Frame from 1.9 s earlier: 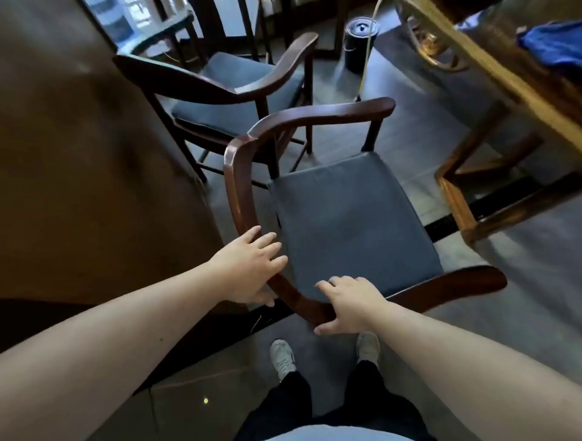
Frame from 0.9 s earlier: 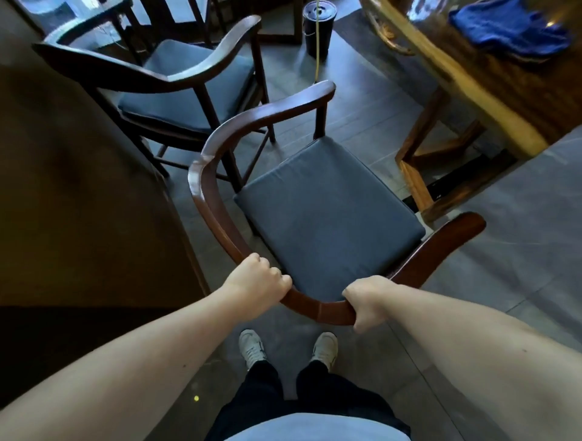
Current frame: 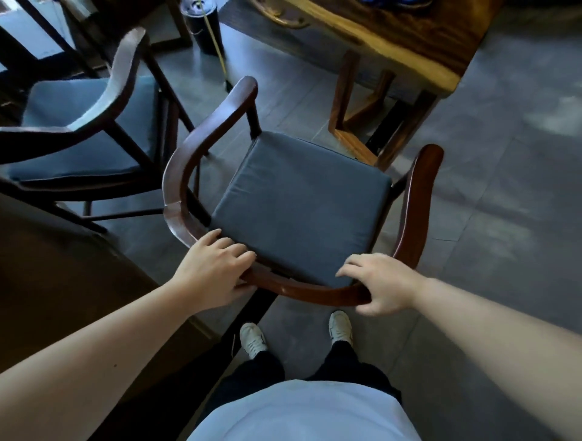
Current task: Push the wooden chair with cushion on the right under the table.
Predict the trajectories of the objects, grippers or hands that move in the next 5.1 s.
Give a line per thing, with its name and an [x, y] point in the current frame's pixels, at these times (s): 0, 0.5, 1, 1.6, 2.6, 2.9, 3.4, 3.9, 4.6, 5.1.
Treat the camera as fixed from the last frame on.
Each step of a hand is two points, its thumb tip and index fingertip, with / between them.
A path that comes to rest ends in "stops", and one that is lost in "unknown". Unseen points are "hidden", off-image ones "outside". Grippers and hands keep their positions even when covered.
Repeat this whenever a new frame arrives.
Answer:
wooden armchair with blue-grey cushion: [303, 207] [286, 200] [289, 167] [269, 138] [297, 125] [303, 124] [302, 117] [308, 119] [337, 112] [338, 169]
left hand: [255, 286]/[249, 263] [224, 270]/[224, 252] [193, 194]/[199, 183] [193, 181]/[204, 170] [248, 187]/[240, 176] [245, 172]/[243, 158] [233, 150]/[238, 137] [277, 183]/[275, 173] [330, 171]/[326, 165] [278, 161]/[287, 125]
right hand: [354, 309]/[338, 277] [292, 299]/[291, 274] [246, 233]/[254, 229] [243, 222]/[250, 211] [310, 218]/[321, 215] [304, 202]/[318, 202] [312, 211]/[319, 198] [338, 218]/[340, 209] [388, 204]/[388, 195] [323, 176]/[321, 137]

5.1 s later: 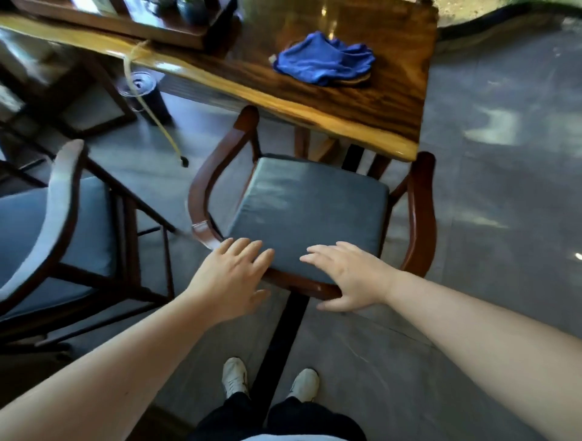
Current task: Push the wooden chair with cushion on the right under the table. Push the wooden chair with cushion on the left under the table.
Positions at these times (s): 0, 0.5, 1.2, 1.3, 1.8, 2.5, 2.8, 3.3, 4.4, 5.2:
wooden armchair with blue-grey cushion: [55, 246] [55, 246] [55, 246] [55, 246] outside outside [24, 219] [93, 190] [126, 187] [126, 187]
left hand: [263, 297]/[264, 253] [96, 315]/[75, 275] outside outside outside outside outside [8, 274]/[2, 268] outside outside
right hand: [316, 305]/[303, 254] [170, 287]/[147, 246] [44, 279]/[21, 258] [39, 267]/[24, 248] [34, 232]/[56, 222] [48, 244]/[71, 223] [63, 242]/[89, 221] [103, 219]/[127, 203] outside/[13, 187] outside

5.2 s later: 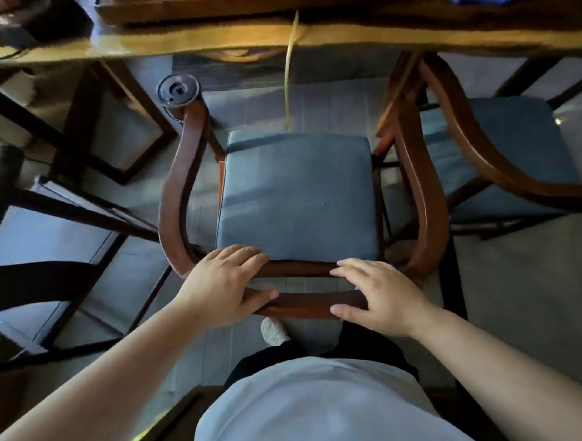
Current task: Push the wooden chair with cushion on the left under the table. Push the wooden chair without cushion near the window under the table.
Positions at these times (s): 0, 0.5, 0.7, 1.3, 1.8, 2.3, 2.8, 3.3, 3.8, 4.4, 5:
wooden armchair with blue-grey cushion: [298, 198] [295, 196] [292, 189] [299, 158] [310, 148] [313, 149] outside stops
wooden chair without cushion: [50, 259] [50, 259] [50, 259] [50, 259] [50, 259] [50, 259] [50, 259] [50, 259] [50, 259] outside outside
left hand: [276, 290]/[263, 257] [264, 303]/[247, 297] [251, 291]/[238, 279] [281, 243]/[270, 226] [290, 228]/[275, 219] [294, 246]/[285, 227] [219, 260]/[195, 217] [27, 292]/outside outside outside outside
right hand: [332, 307]/[332, 272] [335, 309]/[343, 294] [320, 298]/[333, 282] [350, 235]/[359, 220] [355, 228]/[366, 212] [361, 238]/[366, 217] [255, 231]/[231, 183] [103, 248]/[69, 207] outside outside outside

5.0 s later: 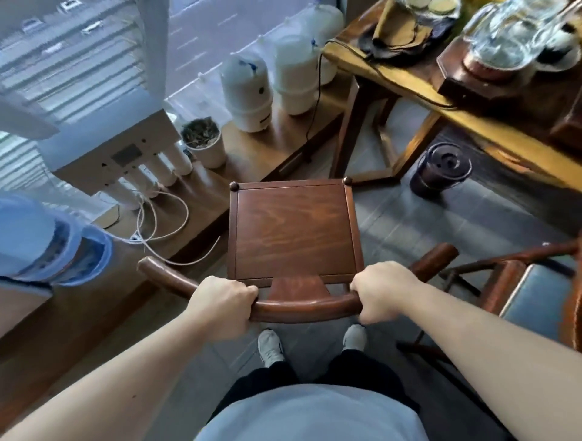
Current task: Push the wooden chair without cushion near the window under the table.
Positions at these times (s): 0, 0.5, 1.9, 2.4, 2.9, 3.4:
wooden chair without cushion: [293, 232] [345, 217] [396, 221] [418, 222] [426, 235] [437, 235]
left hand: [246, 311]/[246, 301] [280, 272]/[283, 266] [317, 223]/[321, 221] [349, 239]/[353, 230] [355, 245]/[358, 241] [357, 232]/[359, 230]
right hand: [363, 314]/[364, 303] [391, 318]/[394, 310] [397, 313]/[414, 312] [450, 315]/[461, 314] [460, 336]/[469, 334] [456, 322]/[465, 319]

